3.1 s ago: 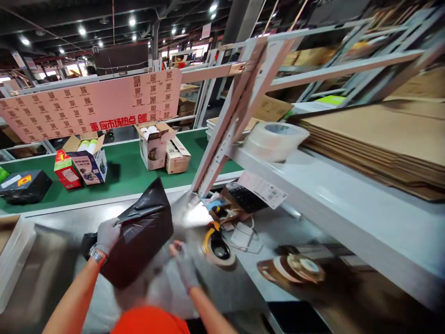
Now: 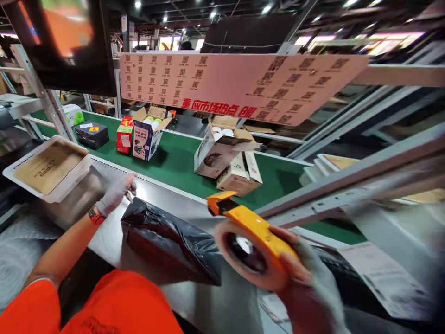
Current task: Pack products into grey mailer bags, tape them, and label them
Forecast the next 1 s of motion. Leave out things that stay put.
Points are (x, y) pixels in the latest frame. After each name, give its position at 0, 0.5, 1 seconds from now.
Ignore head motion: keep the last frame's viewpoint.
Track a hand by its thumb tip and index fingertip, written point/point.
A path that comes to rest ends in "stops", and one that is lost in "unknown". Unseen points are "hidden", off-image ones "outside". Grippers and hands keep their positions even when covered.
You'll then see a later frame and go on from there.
yellow tape dispenser: hidden (144, 197) (184, 221)
left hand: (133, 173)/(137, 176) (118, 184)/(122, 187) (127, 215)/(125, 212)

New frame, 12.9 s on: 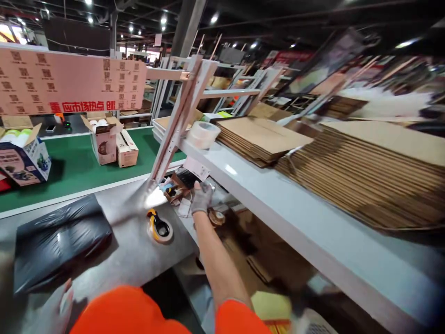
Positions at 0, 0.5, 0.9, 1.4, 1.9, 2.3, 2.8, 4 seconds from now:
white shipping label: (197, 169) (128, 208) (92, 237) (59, 251) (45, 247) (52, 251) (66, 256) (72, 256)
left hand: (70, 294)/(71, 284) (115, 237)/(118, 234) (93, 243)/(96, 247) (57, 265)/(63, 269) (44, 255)/(53, 262) (54, 258)/(62, 262) (60, 261)/(63, 271) (66, 250)/(60, 270)
right hand: (195, 181)/(202, 181) (135, 217)/(134, 218) (102, 246)/(97, 242) (60, 256)/(70, 265) (48, 256)/(55, 256) (49, 252)/(59, 258) (72, 247)/(79, 246) (82, 246)/(89, 250)

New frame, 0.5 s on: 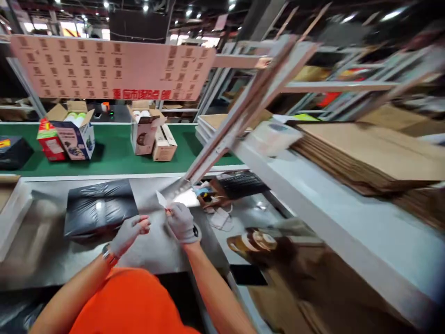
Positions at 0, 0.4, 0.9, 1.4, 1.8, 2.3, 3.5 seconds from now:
white shipping label: (162, 199) (127, 215) (100, 217) (91, 211) (95, 215) (105, 223) (110, 225)
left hand: (149, 221)/(150, 220) (128, 220)/(129, 224) (97, 227)/(101, 233) (90, 216)/(95, 224) (96, 221)/(101, 227) (101, 225)/(101, 234) (106, 218)/(99, 232)
right hand: (168, 210)/(166, 210) (134, 225)/(130, 221) (101, 221)/(106, 231) (92, 218)/(96, 220) (93, 215)/(99, 223) (110, 217)/(114, 219) (118, 219)/(122, 225)

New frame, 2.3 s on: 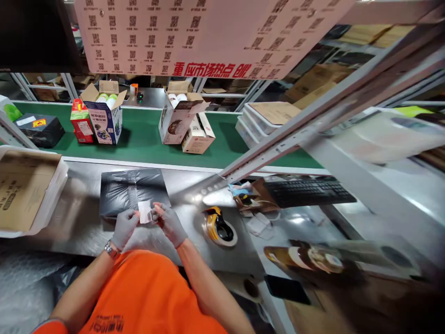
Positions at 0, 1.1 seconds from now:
right hand: (151, 207)/(152, 208) (160, 210)/(161, 216)

